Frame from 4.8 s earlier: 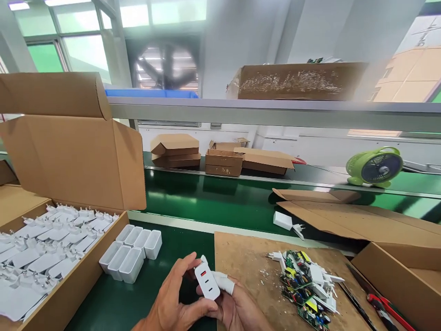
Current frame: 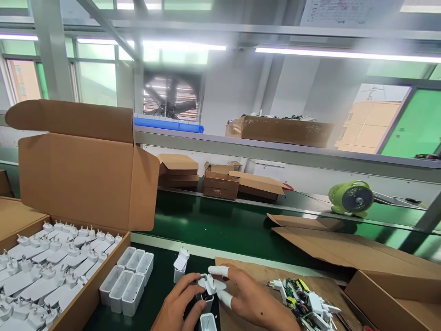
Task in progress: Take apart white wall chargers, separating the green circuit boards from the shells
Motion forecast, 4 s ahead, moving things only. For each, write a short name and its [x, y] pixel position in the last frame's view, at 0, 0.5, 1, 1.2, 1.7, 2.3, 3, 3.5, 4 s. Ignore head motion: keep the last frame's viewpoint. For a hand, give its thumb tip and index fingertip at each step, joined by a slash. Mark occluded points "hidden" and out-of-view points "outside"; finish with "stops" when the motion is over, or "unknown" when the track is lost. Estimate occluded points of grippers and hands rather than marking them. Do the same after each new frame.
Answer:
white wall charger: [208, 291] [206, 288] [208, 288] [210, 289] [200, 275] [188, 269] stops
left hand: [202, 299]/[206, 292] [203, 306]/[202, 273] [202, 304]/[211, 278] [200, 308]/[211, 282] [182, 283]/[177, 251] [180, 273]/[176, 249] unknown
right hand: [224, 295]/[209, 274] [216, 294]/[201, 278] [204, 289]/[201, 274] [206, 301]/[204, 286] [212, 279]/[200, 248] [217, 292]/[209, 288] [231, 291]/[224, 287] [233, 244]/[236, 247] outside

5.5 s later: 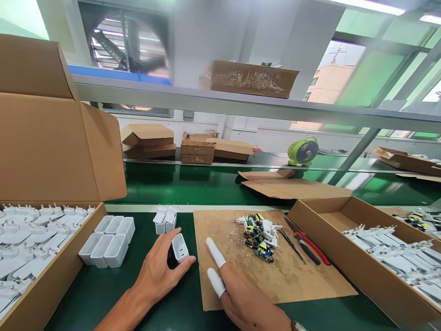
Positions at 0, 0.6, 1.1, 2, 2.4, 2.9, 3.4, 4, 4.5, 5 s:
white charger shell: [180, 248] [193, 263] [194, 262] [189, 257] [185, 253] stops
green circuit board with white plug cap: hidden hidden [255, 218] [201, 238] [201, 237] [196, 242] stops
left hand: [187, 255]/[180, 231] [195, 271]/[191, 239] [196, 272]/[193, 239] [192, 269]/[188, 233] [186, 263]/[182, 230] [184, 251]/[182, 226] [187, 257]/[186, 228] stops
right hand: [218, 281]/[208, 270] [261, 239]/[255, 228] [253, 209]/[257, 213] [211, 248]/[201, 228] [213, 247]/[202, 226] [210, 253]/[199, 223] [211, 256]/[196, 228] [211, 255]/[197, 228] [211, 255]/[196, 232] [212, 252]/[196, 232]

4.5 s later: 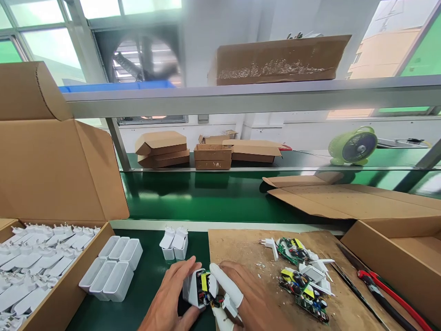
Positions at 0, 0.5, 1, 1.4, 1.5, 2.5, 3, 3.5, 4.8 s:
white charger shell: [194, 288] [193, 288] [196, 292] [202, 287] [200, 287] [199, 290] [198, 289] [206, 287] hidden
left hand: [196, 298]/[194, 259] [193, 299]/[194, 259] [197, 302]/[198, 261] [190, 306]/[195, 256] [189, 304]/[194, 254] [192, 287]/[194, 268] [192, 288]/[195, 270] [203, 303]/[191, 264] unknown
right hand: [227, 304]/[205, 270] [228, 301]/[205, 271] [217, 306]/[200, 271] [220, 282]/[209, 270] [213, 291]/[202, 276] [207, 302]/[195, 288] [212, 310]/[190, 295] [214, 277]/[201, 273] [198, 308]/[197, 292]

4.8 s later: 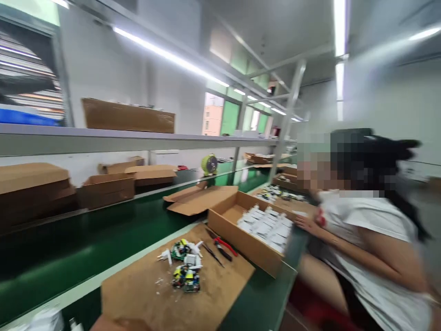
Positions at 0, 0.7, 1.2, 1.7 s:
white charger shell: hidden hidden outside [77, 306]

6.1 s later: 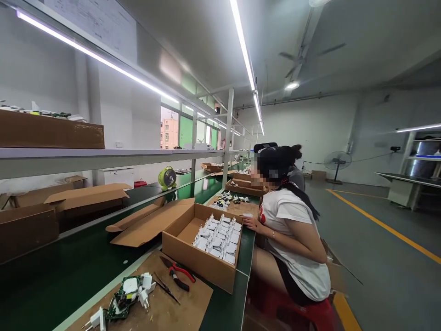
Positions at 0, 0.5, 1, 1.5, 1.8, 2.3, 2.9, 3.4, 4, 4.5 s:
right hand: [144, 231]/[149, 227] outside outside outside outside outside outside outside outside outside

